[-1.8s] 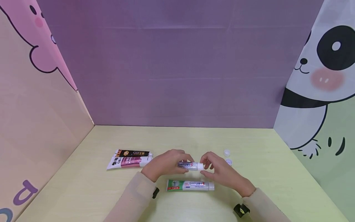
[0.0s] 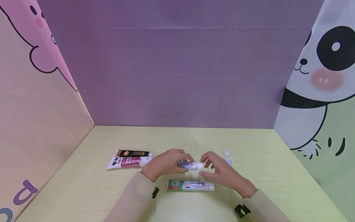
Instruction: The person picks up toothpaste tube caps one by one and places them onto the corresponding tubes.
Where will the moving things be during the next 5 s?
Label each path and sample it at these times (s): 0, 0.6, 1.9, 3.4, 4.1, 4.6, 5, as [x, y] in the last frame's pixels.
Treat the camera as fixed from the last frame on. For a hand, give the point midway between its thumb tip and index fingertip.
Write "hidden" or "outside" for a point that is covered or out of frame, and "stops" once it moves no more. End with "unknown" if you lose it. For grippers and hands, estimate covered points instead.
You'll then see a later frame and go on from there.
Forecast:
green and white toothpaste tube: [183, 165] [183, 166] [184, 165] [188, 165] [189, 168] [189, 172] [189, 174]
white toothpaste cap: [200, 166] [200, 166] [201, 166] [210, 165] [211, 169] [210, 173] [210, 175]
left hand: [185, 166] [185, 166] [186, 166] [170, 165] [172, 167] [173, 171] [172, 172]
right hand: [195, 167] [196, 167] [192, 166] [200, 165] [201, 169] [201, 174] [200, 175]

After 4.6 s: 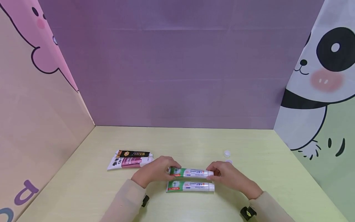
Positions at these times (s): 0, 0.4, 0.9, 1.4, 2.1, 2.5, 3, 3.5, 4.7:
left hand: [173, 172] [172, 172] [173, 173] [171, 173] [159, 164] [148, 160] [138, 161] [136, 162] [138, 164]
right hand: [202, 174] [201, 175] [201, 175] [202, 173] [207, 167] [211, 164] [216, 161] [220, 160] [222, 163]

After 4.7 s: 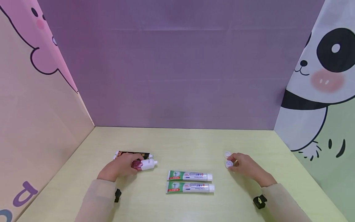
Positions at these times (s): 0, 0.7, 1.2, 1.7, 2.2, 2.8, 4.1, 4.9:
pink and white toothpaste tube: [135, 165] [138, 163] [143, 161] [153, 162] [162, 162] [168, 163] [177, 165] [176, 165]
white toothpaste cap: [229, 164] [229, 164] [226, 162] [223, 163] [218, 163] [214, 164] [204, 166] [202, 166]
left hand: [137, 165] [142, 163] [147, 162] [156, 163] [165, 163] [171, 164] [177, 167] [178, 166]
right hand: [222, 164] [222, 164] [219, 162] [216, 163] [211, 163] [207, 164] [198, 167] [196, 166]

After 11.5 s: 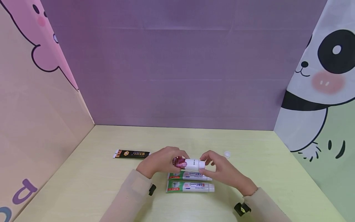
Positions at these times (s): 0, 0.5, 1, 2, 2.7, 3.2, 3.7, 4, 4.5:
pink and white toothpaste tube: [177, 163] [177, 163] [177, 162] [178, 163] [178, 163] [179, 162] [180, 160] [182, 160] [185, 160]
white toothpaste cap: [202, 165] [202, 165] [202, 164] [203, 165] [204, 165] [204, 165] [206, 162] [208, 162] [211, 161]
left hand: [179, 164] [179, 164] [179, 164] [180, 164] [180, 164] [181, 164] [177, 161] [170, 160] [168, 159]
right hand: [195, 165] [196, 165] [196, 165] [196, 164] [196, 166] [197, 165] [199, 163] [201, 162] [204, 161]

